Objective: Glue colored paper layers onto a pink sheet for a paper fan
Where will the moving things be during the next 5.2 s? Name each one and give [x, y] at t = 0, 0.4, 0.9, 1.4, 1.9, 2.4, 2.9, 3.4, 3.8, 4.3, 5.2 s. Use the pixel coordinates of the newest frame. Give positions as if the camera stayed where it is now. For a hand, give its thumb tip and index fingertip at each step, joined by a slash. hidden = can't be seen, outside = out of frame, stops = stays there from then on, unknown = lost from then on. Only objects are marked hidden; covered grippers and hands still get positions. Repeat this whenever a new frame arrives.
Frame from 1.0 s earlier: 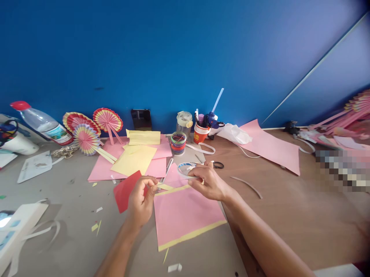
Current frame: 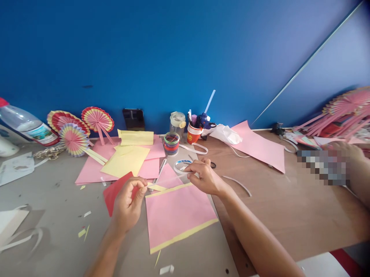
white double-sided tape roll: [183, 166] [185, 162] [199, 150] [198, 156] stops
white tape strip with backing: hidden hidden [172, 180] [168, 201] [168, 206] [170, 198] [171, 192] [165, 201] [168, 197] [170, 193] [169, 190]
left hand: [143, 187]/[143, 190] [148, 190]/[148, 195] [148, 195]/[148, 199] [157, 204]/[152, 210] [151, 208]/[145, 212] [150, 201]/[144, 207] [151, 196]/[146, 203] [145, 207]/[143, 214] [147, 199]/[146, 206] [149, 196]/[150, 203] [148, 197]/[150, 202]
right hand: [192, 174]/[185, 175] [193, 171]/[189, 173] [207, 158]/[204, 160] [197, 165]/[191, 157] [181, 202]/[176, 202] [191, 195]/[189, 193] [191, 185]/[189, 187] [186, 192]/[183, 194] [188, 193]/[185, 178] [191, 186]/[186, 178] [189, 184]/[184, 171]

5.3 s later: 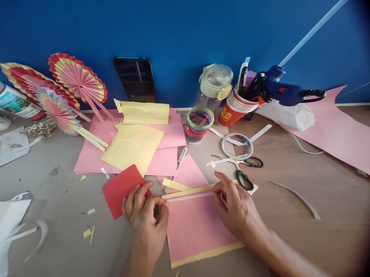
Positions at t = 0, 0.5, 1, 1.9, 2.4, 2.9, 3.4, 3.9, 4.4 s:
pink sheet with yellow borders: [200, 225] [200, 225] [200, 225] [200, 225] [200, 225] [200, 225] [202, 220] [201, 217] [199, 216]
left hand: [161, 201]/[163, 208] [160, 201]/[162, 208] [159, 201]/[162, 208] [159, 199]/[160, 205] [159, 200]/[157, 200] [150, 204]/[157, 199] [168, 220]/[182, 215] [182, 220]/[188, 206] [179, 219]/[189, 205]
right hand: [220, 192]/[213, 174] [218, 191]/[211, 174] [218, 190]/[211, 174] [216, 190]/[209, 177] [216, 190]/[208, 177] [219, 188]/[214, 173] [222, 190]/[211, 190] [224, 197]/[209, 197] [206, 200]/[191, 194]

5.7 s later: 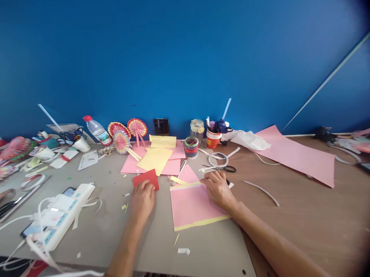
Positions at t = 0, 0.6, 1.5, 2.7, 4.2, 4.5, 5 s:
pink sheet with yellow borders: [198, 204] [197, 209] [197, 200] [203, 172] [202, 175] stops
white tape strip with backing: [187, 188] [187, 188] [188, 178] [200, 157] [204, 159] stops
left hand: [152, 187]/[155, 187] [171, 191]/[171, 190] [180, 178]/[174, 170] [182, 171]/[183, 168] [182, 171]/[184, 169] stops
right hand: [209, 181]/[201, 183] [202, 186]/[194, 184] [206, 179]/[198, 174] [187, 171]/[183, 171] [189, 171]/[189, 174] stops

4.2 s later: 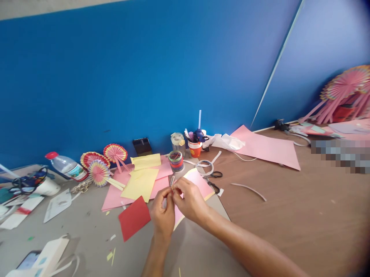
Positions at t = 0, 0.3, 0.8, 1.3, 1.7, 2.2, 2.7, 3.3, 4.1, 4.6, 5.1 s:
pink sheet with yellow borders: [191, 192] [191, 192] [190, 194] [190, 195] [190, 196] [190, 198] [190, 198] [190, 199] stops

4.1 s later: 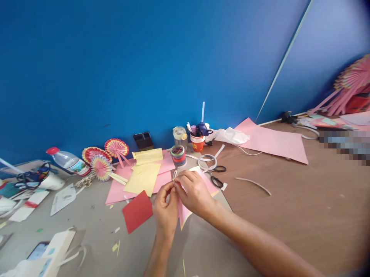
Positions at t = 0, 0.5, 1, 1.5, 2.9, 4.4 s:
pink sheet with yellow borders: [194, 194] [193, 196] [193, 196] [183, 197] [183, 206] [182, 198]
white tape strip with backing: [194, 169] [191, 171] [188, 174] [184, 176] hidden [180, 171]
left hand: [173, 188]/[174, 184] [172, 187]/[174, 184] [173, 187]/[174, 185] [167, 186]/[167, 185] [172, 189]/[174, 185] [175, 193]/[181, 187]
right hand: [178, 181]/[175, 186] [179, 182]/[175, 187] [178, 182]/[175, 187] [186, 175]/[180, 167] [180, 187]/[175, 190] [185, 188]/[180, 192]

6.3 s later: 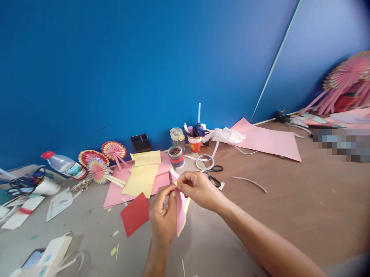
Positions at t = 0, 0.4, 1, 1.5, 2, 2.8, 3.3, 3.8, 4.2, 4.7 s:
pink sheet with yellow borders: [182, 202] [181, 203] [181, 205] [179, 206] [181, 215] [178, 213] [163, 212] [163, 223] [161, 225] [189, 220]
white tape strip with backing: [175, 175] [173, 176] [173, 177] [172, 178] [171, 183] [174, 186] [182, 181] [256, 177] hidden hidden
left hand: [173, 193]/[176, 187] [172, 192]/[175, 187] [173, 192]/[175, 189] [173, 192]/[174, 193] [171, 190]/[173, 192] [166, 190]/[167, 192] [142, 191]/[150, 184] [147, 197]/[155, 185] [147, 201]/[152, 194] [149, 206]/[148, 210]
right hand: [181, 188]/[179, 190] [180, 189]/[177, 191] [181, 188]/[177, 192] [182, 192]/[179, 196] [180, 192]/[178, 195] [183, 192]/[182, 193] [198, 180]/[197, 180] [258, 161]/[261, 163] [197, 180]/[189, 170] [194, 189]/[183, 193]

